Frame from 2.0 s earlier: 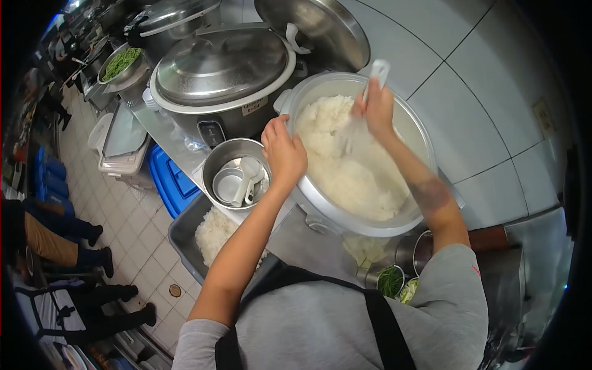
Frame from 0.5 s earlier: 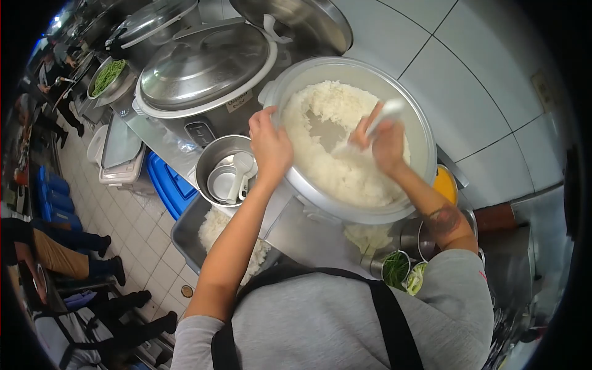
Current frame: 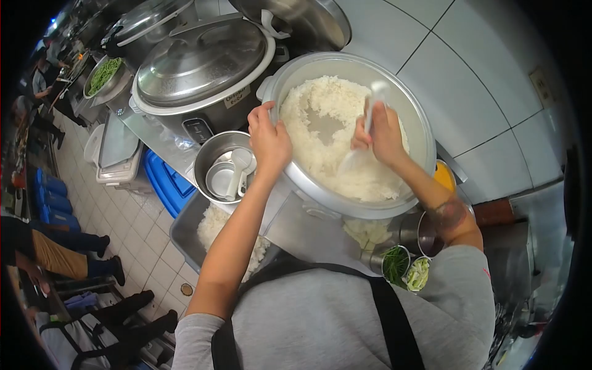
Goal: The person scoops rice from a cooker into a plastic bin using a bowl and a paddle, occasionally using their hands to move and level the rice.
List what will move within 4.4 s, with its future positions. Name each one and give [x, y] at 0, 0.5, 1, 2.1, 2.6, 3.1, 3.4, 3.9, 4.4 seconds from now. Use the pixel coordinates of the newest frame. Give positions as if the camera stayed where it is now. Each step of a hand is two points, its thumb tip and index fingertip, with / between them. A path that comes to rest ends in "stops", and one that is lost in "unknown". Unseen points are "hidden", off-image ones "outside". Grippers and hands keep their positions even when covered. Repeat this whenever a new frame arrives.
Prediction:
white slotted rice paddle: [366, 131] [355, 125] [358, 115] [321, 118] [324, 115] [324, 105] [315, 101] [319, 110] [311, 83]
right hand: [389, 98]/[370, 120] [365, 92]/[353, 115] [362, 71]/[352, 95] [314, 80]/[314, 101] [321, 85]/[320, 104] [334, 71]/[325, 87] [314, 62]/[312, 83] [326, 75]/[318, 92] [322, 51]/[312, 66]

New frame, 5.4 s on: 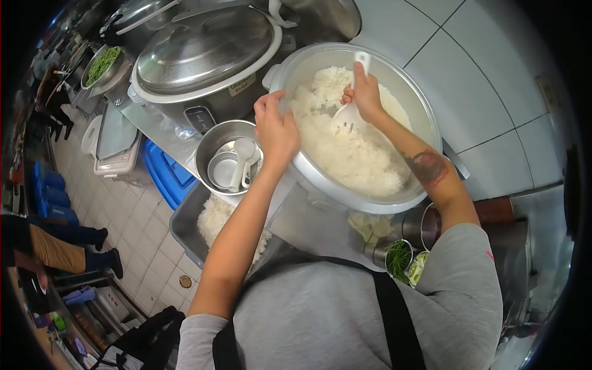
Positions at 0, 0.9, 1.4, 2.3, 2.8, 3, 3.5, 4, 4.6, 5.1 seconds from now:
white slotted rice paddle: [354, 96] [327, 112] [318, 98] [350, 99] [359, 126] [356, 101] [339, 109] [353, 101] [345, 98] [353, 95]
right hand: [351, 61]/[345, 77] [337, 75]/[330, 96] [321, 67]/[315, 91] [355, 63]/[340, 84] [366, 100]/[357, 119] [360, 67]/[356, 90] [333, 75]/[329, 95] [351, 64]/[348, 87] [343, 58]/[338, 86] [350, 61]/[349, 88]

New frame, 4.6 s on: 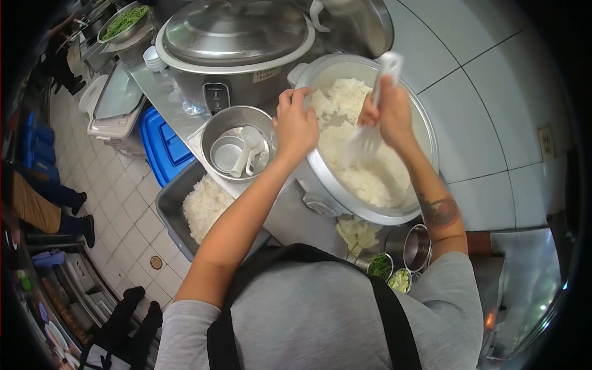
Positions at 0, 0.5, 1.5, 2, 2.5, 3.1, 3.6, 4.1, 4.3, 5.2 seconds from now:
white slotted rice paddle: [375, 109] [381, 109] [362, 102] [369, 111] [373, 132] [411, 118] stops
pale yellow bowl: hidden hidden hidden hidden hidden [242, 215] [242, 215] [242, 215] [242, 215] [222, 224]
left hand: [310, 110]/[307, 92] [310, 110]/[307, 93] [310, 114]/[306, 95] [308, 116]/[305, 96] [308, 115]/[305, 96] [315, 158]/[309, 137] [195, 249]/[180, 241] [168, 291]/[162, 286] [162, 303]/[160, 302] [162, 297]/[160, 294]
right hand: [384, 74]/[370, 98] [388, 79]/[379, 101] [360, 69]/[360, 77] [378, 81]/[375, 86] [371, 100]/[367, 100] [431, 92]/[424, 95] [420, 103]/[425, 107] [274, 218]/[271, 206] [232, 235]/[232, 233] [229, 235]/[235, 231]

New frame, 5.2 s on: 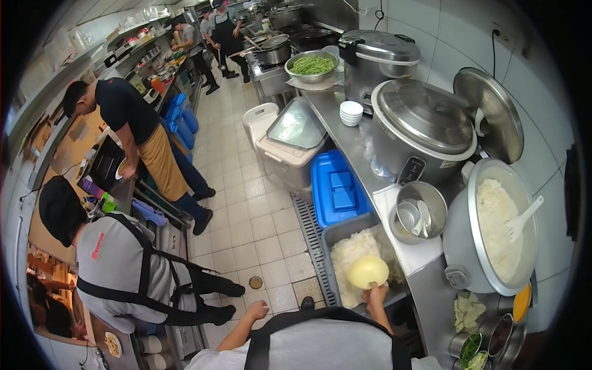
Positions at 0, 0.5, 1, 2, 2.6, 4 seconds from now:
pale yellow bowl: [368, 272] [513, 258] [517, 252] [484, 205] [501, 237] [517, 224]
left hand: [269, 309]/[266, 306] [408, 253]/[413, 239] [493, 218]/[493, 201] [483, 214]/[484, 198] [479, 215]/[482, 202] [335, 288]/[323, 284]
right hand: [371, 283]/[374, 282] [498, 272]/[529, 255] [517, 244]/[526, 244] [489, 198]/[481, 197] [509, 231]/[497, 223] [532, 226]/[524, 213]

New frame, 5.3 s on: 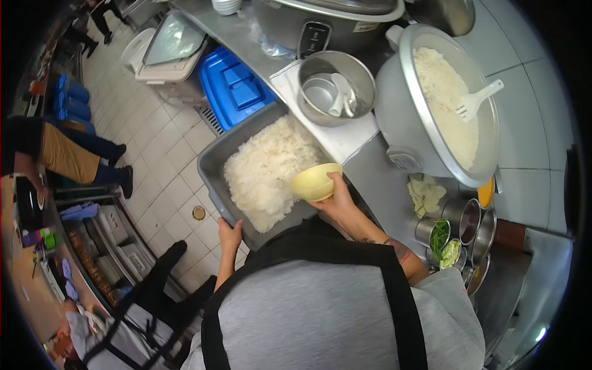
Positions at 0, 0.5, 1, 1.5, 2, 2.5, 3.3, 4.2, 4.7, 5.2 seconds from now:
pale yellow bowl: [315, 182] [329, 160] [314, 180] [478, 97] [429, 62] [443, 111] [450, 121] [396, 152] [279, 189] [249, 176]
gray plastic bin: [270, 174] [272, 170] [273, 171] [287, 163] [287, 163] [287, 163] [287, 163] [286, 166] [272, 176] [272, 175]
left hand: [240, 221]/[226, 220] [247, 214]/[233, 211] [244, 214]/[231, 210] [337, 164]/[324, 134] [436, 117]/[436, 84] [432, 117]/[438, 85] [439, 117]/[433, 81] [257, 200]/[241, 195] [235, 216]/[219, 212] [231, 213]/[215, 207]
right hand: [328, 174]/[319, 174] [325, 187]/[330, 163] [320, 206]/[322, 174] [475, 103]/[485, 92] [431, 77]/[433, 61] [453, 120]/[445, 108] [463, 114]/[444, 105] [428, 151]/[406, 135] [278, 208]/[286, 184] [248, 190]/[256, 166]

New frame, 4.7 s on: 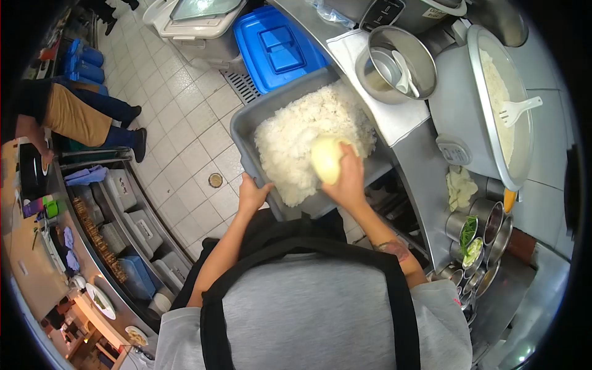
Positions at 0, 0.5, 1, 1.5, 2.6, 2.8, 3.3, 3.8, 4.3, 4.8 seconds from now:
pale yellow bowl: [330, 159] [291, 142] [286, 166] [308, 144] [335, 126] [339, 101] [321, 148] [331, 95] [333, 155] [348, 107]
right hand: [326, 179]/[339, 154] [289, 157]/[301, 132] [291, 184]/[288, 151] [307, 164]/[309, 133] [328, 139]/[346, 116] [334, 114]/[348, 98] [324, 163]/[330, 129] [327, 106]/[336, 88] [337, 170]/[338, 139] [338, 117]/[347, 107]

